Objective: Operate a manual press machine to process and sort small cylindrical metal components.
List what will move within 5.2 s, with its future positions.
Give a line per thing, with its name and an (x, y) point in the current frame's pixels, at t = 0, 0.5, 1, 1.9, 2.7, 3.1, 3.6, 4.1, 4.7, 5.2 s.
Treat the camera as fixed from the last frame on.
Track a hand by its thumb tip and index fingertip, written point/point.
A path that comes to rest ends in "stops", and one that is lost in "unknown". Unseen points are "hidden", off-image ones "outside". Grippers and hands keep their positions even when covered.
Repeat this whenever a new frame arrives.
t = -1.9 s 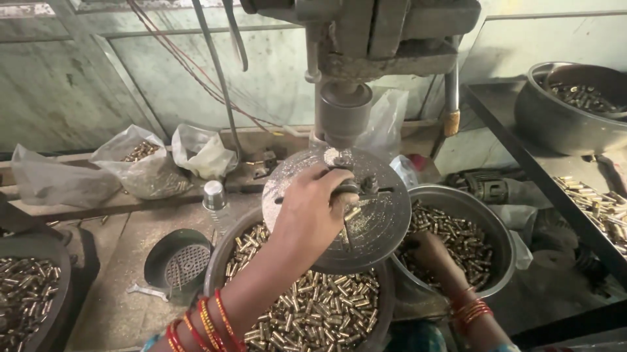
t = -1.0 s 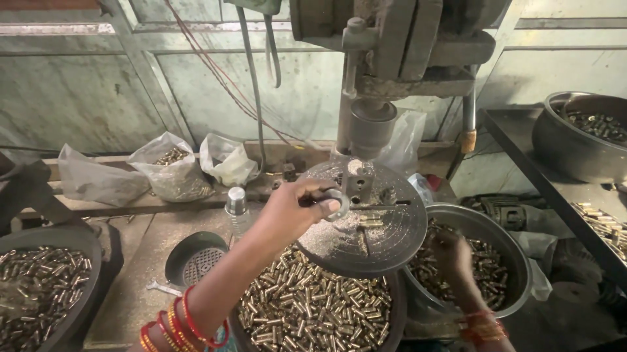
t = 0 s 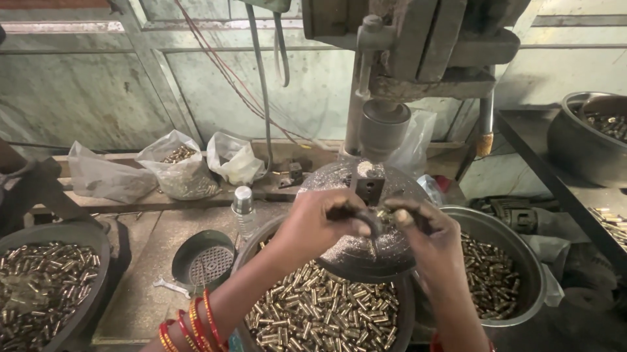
round steel holding jig: (366, 223) (375, 203) (376, 201) (378, 203) (352, 208) (366, 215) (371, 203) stops
press lever with tan tip: (486, 120) (486, 120) (491, 86) (486, 122) (486, 122) (486, 122) (486, 122) (490, 115) (489, 118) (488, 121)
small brass cylinder: hidden hidden hidden hidden (441, 213) (385, 214) (373, 189) (372, 190) hidden hidden
left hand: (364, 231)/(362, 221) (370, 208)/(376, 195) (369, 202)/(352, 149) (368, 208)/(379, 188) (354, 217)/(366, 198) (365, 216)/(377, 203) (369, 212)/(374, 196) (363, 205)/(355, 154) (368, 207)/(350, 163) (372, 207)/(378, 190)
right hand: (395, 214)/(391, 205) (401, 217)/(398, 205) (456, 93)/(469, 68) (433, 243)/(431, 243) (454, 222)/(452, 211) (395, 216)/(390, 201) (402, 214)/(395, 197) (463, 105)/(503, 58) (461, 88)/(465, 81) (423, 258)/(422, 251)

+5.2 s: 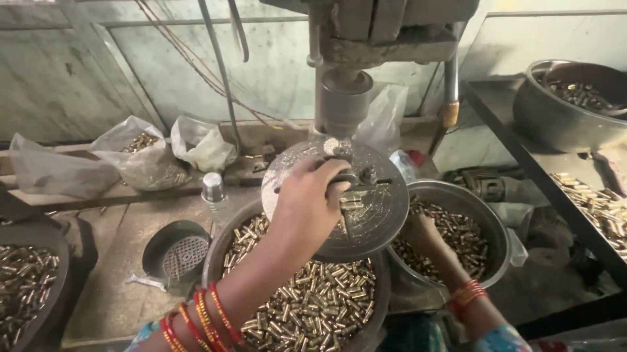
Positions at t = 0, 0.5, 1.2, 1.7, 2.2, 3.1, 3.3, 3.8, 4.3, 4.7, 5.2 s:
round steel holding jig: (343, 180) (339, 190) (330, 191) (333, 187) (343, 179) (346, 178) (340, 182) (342, 179) (321, 194) (329, 189) (328, 183)
small brass cylinder: hidden hidden (355, 189) (337, 168) (341, 167) (343, 168) (339, 170) hidden hidden hidden hidden
small brass cylinder: hidden hidden hidden hidden hidden hidden hidden hidden (418, 196) (354, 189) (335, 167)
left hand: (341, 184)/(346, 166) (349, 201)/(352, 191) (330, 194)/(339, 183) (332, 195)/(334, 176) (329, 184)/(320, 144) (341, 183)/(325, 140) (333, 181)/(310, 136) (346, 188)/(347, 168) (326, 205)/(333, 190) (330, 193)/(344, 176) (328, 191)/(330, 171)
right hand: (398, 231)/(398, 224) (410, 214)/(408, 209) (365, 189)/(364, 178) (374, 185)/(370, 168) (381, 192)/(369, 175) (424, 48)/(428, 35) (425, 89)/(425, 79) (400, 220)/(395, 219) (426, 201)/(423, 198) (370, 193)/(367, 184) (366, 186)/(363, 165)

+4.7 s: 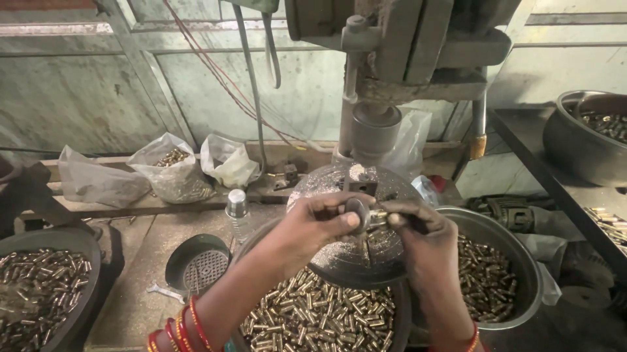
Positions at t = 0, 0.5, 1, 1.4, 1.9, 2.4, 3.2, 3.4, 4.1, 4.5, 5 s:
round steel holding jig: (356, 214) (354, 208) (365, 206) (367, 205) (374, 211) (368, 207) (337, 220) (336, 213) (360, 214) (363, 208) (366, 204)
press lever with tan tip: (479, 122) (479, 122) (479, 122) (483, 91) (481, 103) (479, 120) (479, 120) (479, 120) (479, 120) (479, 120) (481, 114)
small brass cylinder: (378, 214) (362, 193) (365, 193) (365, 193) hidden hidden hidden hidden hidden hidden hidden
small brass cylinder: hidden hidden hidden hidden hidden hidden hidden (455, 207) (379, 212) (364, 192) (364, 191)
left hand: (356, 219)/(370, 202) (354, 216)/(357, 196) (361, 207)/(343, 160) (358, 211)/(348, 161) (358, 212)/(348, 174) (364, 213)/(372, 195) (343, 228)/(347, 213) (337, 220)/(346, 202) (360, 222)/(363, 202) (361, 216)/(367, 199) (350, 208)/(345, 153)
right hand: (394, 220)/(392, 210) (391, 213)/(389, 192) (399, 215)/(391, 201) (451, 110)/(467, 82) (441, 85)/(443, 79) (417, 246)/(417, 241) (428, 242)/(425, 237) (460, 211)/(455, 211) (388, 211)/(387, 200) (401, 218)/(396, 203) (449, 112)/(493, 60)

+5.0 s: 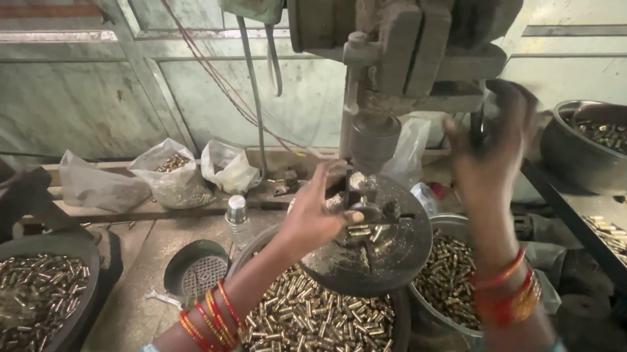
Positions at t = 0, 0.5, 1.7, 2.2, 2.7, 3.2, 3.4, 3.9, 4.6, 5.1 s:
round steel holding jig: (365, 213) (365, 214) (359, 229) (361, 222) (358, 221) (365, 213) (366, 210) (371, 210) (371, 209) (369, 235)
small brass cylinder: hidden hidden hidden (421, 227) (370, 208) (364, 200) (365, 198) (370, 198) hidden hidden
left hand: (350, 217)/(345, 163) (363, 218)/(345, 174) (365, 241)/(371, 228) (362, 231)/(374, 212) (358, 228)/(362, 206) (356, 214)/(344, 169) (351, 212)/(343, 156) (360, 216)/(347, 162) (369, 216)/(376, 196) (376, 248)/(381, 236)
right hand: (447, 125)/(489, 75) (441, 100)/(450, 81) (419, 251)/(420, 239) (438, 229)/(431, 222) (391, 226)/(392, 203) (393, 233)/(387, 217) (443, 161)/(499, 135) (437, 113)/(442, 99) (416, 254)/(414, 245) (412, 245)/(404, 243)

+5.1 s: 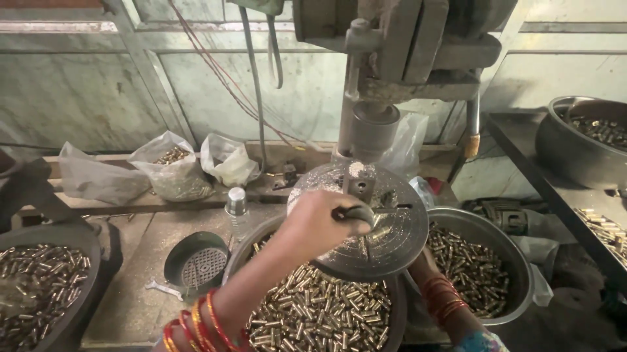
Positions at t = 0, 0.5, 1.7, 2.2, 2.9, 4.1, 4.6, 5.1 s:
round steel holding jig: (359, 217) (324, 206) (358, 219) (357, 203) (363, 201) (363, 197) (345, 212) (355, 209)
small brass cylinder: hidden hidden (378, 220) (359, 188) (362, 189) hidden hidden hidden
left hand: (365, 229)/(369, 218) (329, 213)/(327, 188) (360, 228)/(368, 211) (354, 208)/(359, 189) (350, 204)/(344, 153) (361, 203)/(369, 187) (350, 222)/(356, 212) (357, 218)/(369, 200)
right hand: (403, 234)/(396, 232) (403, 245)/(396, 240) (388, 221)/(390, 210) (387, 213)/(382, 202) (446, 105)/(455, 90) (418, 237)/(431, 230) (436, 255)/(434, 251) (431, 228)/(433, 213)

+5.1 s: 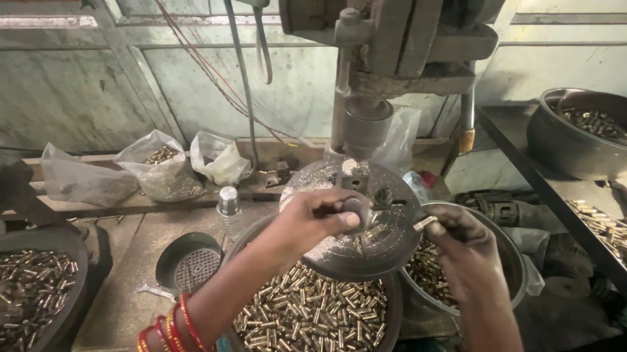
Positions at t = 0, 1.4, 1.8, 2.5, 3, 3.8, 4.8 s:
round steel holding jig: (354, 213) (356, 223) (355, 207) (363, 201) (366, 199) (363, 198) (334, 200)
press lever with tan tip: (467, 115) (467, 115) (467, 115) (491, 78) (497, 81) (472, 111) (472, 111)
small brass cylinder: (424, 224) (374, 220) (357, 189) (362, 188) (366, 187) hidden hidden
left hand: (356, 223)/(368, 203) (355, 230)/(359, 216) (351, 212)/(354, 192) (352, 206)/(342, 150) (364, 204)/(345, 156) (362, 204)/(372, 190) (336, 208)/(341, 189)
right hand: (430, 228)/(432, 214) (384, 208)/(376, 214) (386, 210)/(382, 200) (441, 92)/(449, 77) (433, 79)/(447, 73) (414, 234)/(412, 229) (376, 197)/(374, 188)

